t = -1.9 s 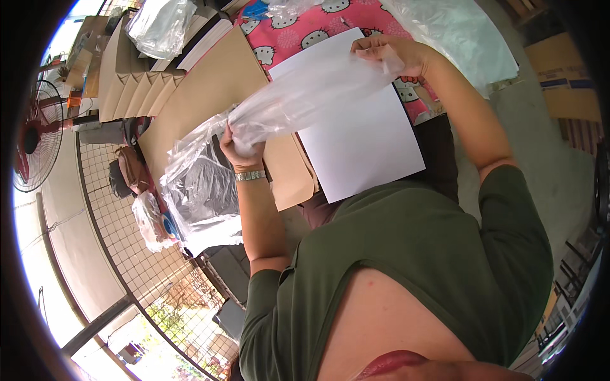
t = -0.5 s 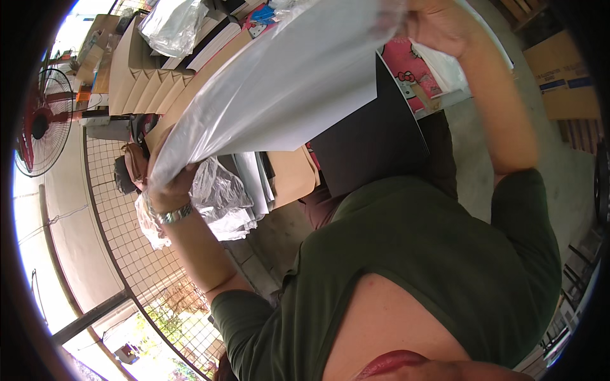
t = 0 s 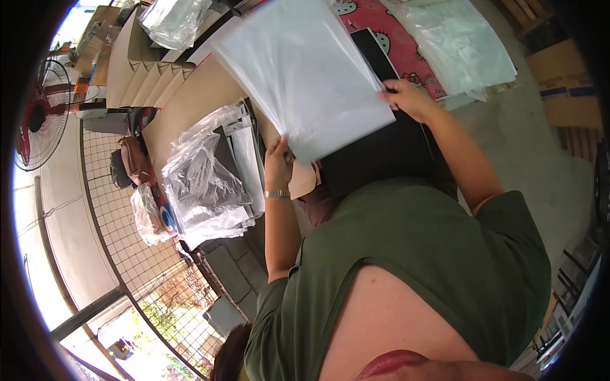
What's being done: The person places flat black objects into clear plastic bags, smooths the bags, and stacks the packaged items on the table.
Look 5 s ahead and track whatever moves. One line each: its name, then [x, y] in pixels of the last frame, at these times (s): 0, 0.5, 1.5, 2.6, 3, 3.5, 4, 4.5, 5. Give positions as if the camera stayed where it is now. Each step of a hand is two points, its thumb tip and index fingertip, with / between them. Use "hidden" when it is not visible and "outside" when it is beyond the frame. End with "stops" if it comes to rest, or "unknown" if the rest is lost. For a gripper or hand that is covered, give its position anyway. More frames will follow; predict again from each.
white illustration board: [303, 76] [340, 131] [169, 171] [204, 191] [193, 190] [204, 187] stops
clear plastic bag: [303, 76] [340, 131] [169, 171] [204, 191] [193, 189] [204, 187] stops
clear plastic bag: hidden hidden hidden hidden [413, 64] [407, 82] [388, 144] [350, 127] [344, 134]
left hand: [280, 139]/[287, 142] [316, 220]/[321, 227] [212, 215]/[212, 209] [202, 156]/[191, 158] [221, 128]/[214, 127] [342, 143]/[346, 106] [343, 137]/[343, 136] [298, 146]/[287, 132] [324, 143]/[313, 128]
right hand: [379, 96]/[377, 97] [402, 173]/[407, 179] [482, 40]/[479, 45] [453, 53]/[459, 52] [410, 92]/[421, 91] [373, 136]/[375, 127] [371, 119]/[372, 118] [379, 104]/[369, 96] [325, 91]/[327, 92]

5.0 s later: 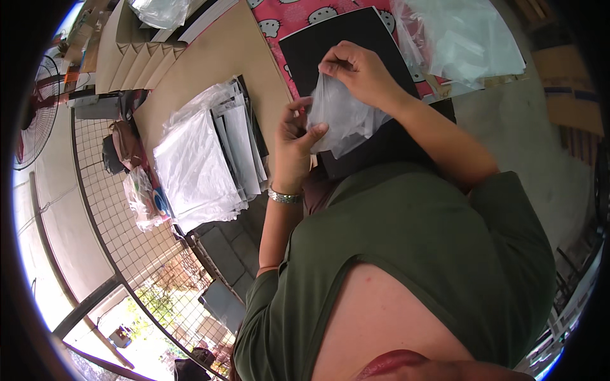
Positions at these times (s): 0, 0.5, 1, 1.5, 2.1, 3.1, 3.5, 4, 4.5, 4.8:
black illustration board: [348, 86] [348, 86] [348, 86] [348, 86] [357, 101] [302, 75] [324, 24] [308, 115] [212, 146] [175, 176]
clear plastic bag: [343, 114] [345, 94] [318, 75] [329, 44] [326, 31] [297, 27] [328, 22] [313, 111] [221, 134] [178, 170]
left hand: [321, 123]/[311, 107] [271, 127]/[288, 116] [246, 120]/[261, 102] [257, 64]/[263, 53] [273, 47]/[279, 53] [173, 85]/[183, 83] [284, 108]/[291, 106] [311, 185]/[317, 189] [260, 201]/[258, 192] [217, 190]/[218, 190]
right hand: [324, 68]/[326, 69] [389, 31]/[373, 37] [370, 33]/[368, 39] [392, 19]/[377, 12] [372, 15]/[374, 17] outside [424, 64]/[414, 56] [402, 133]/[405, 131] [333, 132]/[330, 120] [319, 79]/[309, 58]

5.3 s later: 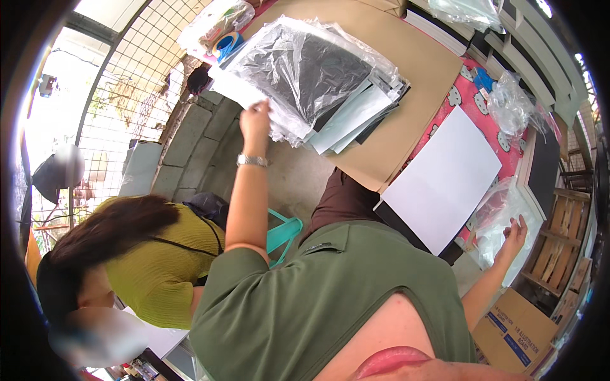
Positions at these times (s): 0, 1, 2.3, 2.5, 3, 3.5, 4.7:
clear plastic bag: [496, 210] [500, 212] [454, 180] stops
left hand: [265, 100]/[262, 103] [257, 99]/[244, 94] [230, 78]/[234, 81] [236, 82]/[232, 83] [230, 79]/[210, 84] [236, 72]/[221, 76] [240, 56]/[220, 59]
right hand: [514, 221]/[518, 214] [506, 235]/[508, 237] [455, 199]/[455, 199] [456, 197]/[455, 198] [455, 197]/[455, 199] [456, 199]/[456, 201] [459, 200]/[458, 203]

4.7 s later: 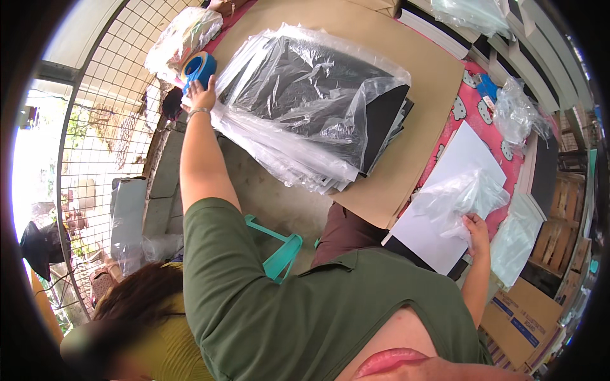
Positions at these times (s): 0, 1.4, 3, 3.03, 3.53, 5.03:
clear plastic bag: [460, 198] [438, 201] [428, 230] [428, 230] [431, 222] [467, 244]
left hand: [215, 76]/[194, 80] [360, 176]/[368, 176] [423, 210]/[422, 195] [424, 209]/[421, 198] [422, 203]/[407, 199] [436, 245]/[437, 235]
right hand: [465, 218]/[463, 219] [503, 178]/[494, 185] [444, 202]/[441, 202] [443, 202]/[440, 202] [447, 198]/[444, 193] [512, 223]/[507, 214]

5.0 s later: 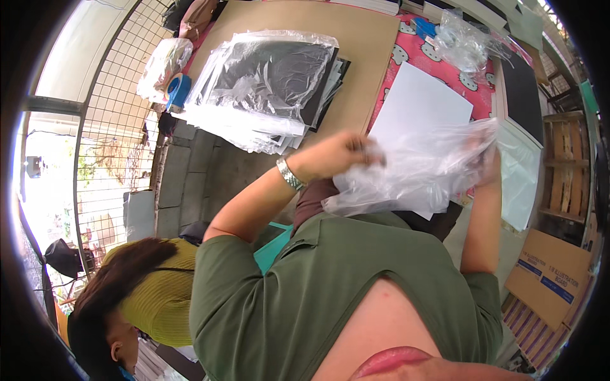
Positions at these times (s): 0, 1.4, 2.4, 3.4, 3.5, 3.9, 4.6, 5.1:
white illustration board: [419, 124] [409, 145] [429, 92] [258, 65] [260, 72] [259, 80] stops
clear plastic bag: [424, 164] [421, 111] [430, 92] [258, 65] [260, 72] [259, 80] stops
clear plastic bag: hidden [368, 141] [367, 156] [318, 157] [318, 157] [328, 168] [369, 156] [383, 160]
left hand: [375, 161]/[379, 156] [396, 63]/[393, 65] [360, 122]/[366, 127] [285, 117]/[287, 124] [290, 116]/[292, 124] [286, 129]/[293, 139] [376, 134]/[377, 110] [382, 124]/[388, 130]
right hand: [480, 136]/[470, 129] [472, 112]/[473, 109] [462, 163]/[459, 158] [328, 46]/[330, 44] [330, 46]/[334, 43] [304, 80]/[321, 77] [397, 127]/[393, 114] [406, 122]/[402, 127]

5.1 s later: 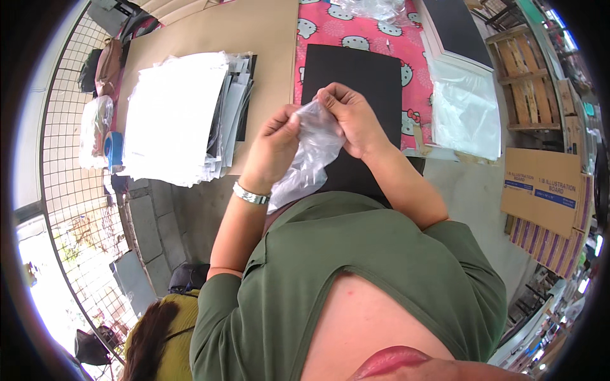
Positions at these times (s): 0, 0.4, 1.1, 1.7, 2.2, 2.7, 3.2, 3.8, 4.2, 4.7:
black illustration board: [357, 95] [357, 95] [357, 95] [348, 121] [362, 76] [363, 69] [355, 67] [328, 126] [252, 123] [157, 121]
clear plastic bag: [310, 150] [378, 144] [369, 104] [353, 63] [383, 7] [376, 41] [358, 66] [333, 124] [265, 114] [163, 115]
left hand: [296, 113]/[304, 116] [308, 156]/[313, 147] [305, 109]/[311, 105] [305, 50]/[305, 51] outside [274, 50]/[270, 49] [282, 139]/[287, 146] [274, 188]/[283, 192] [253, 183]/[258, 156] [185, 159]/[194, 155]
right hand: [321, 101]/[319, 107] [443, 108]/[421, 103] [436, 76]/[425, 71] [399, 65]/[400, 54] [471, 3]/[459, 2] [481, 83]/[476, 66] [404, 135]/[401, 139] [380, 183]/[380, 185] [359, 158]/[356, 157] [210, 69]/[212, 66]

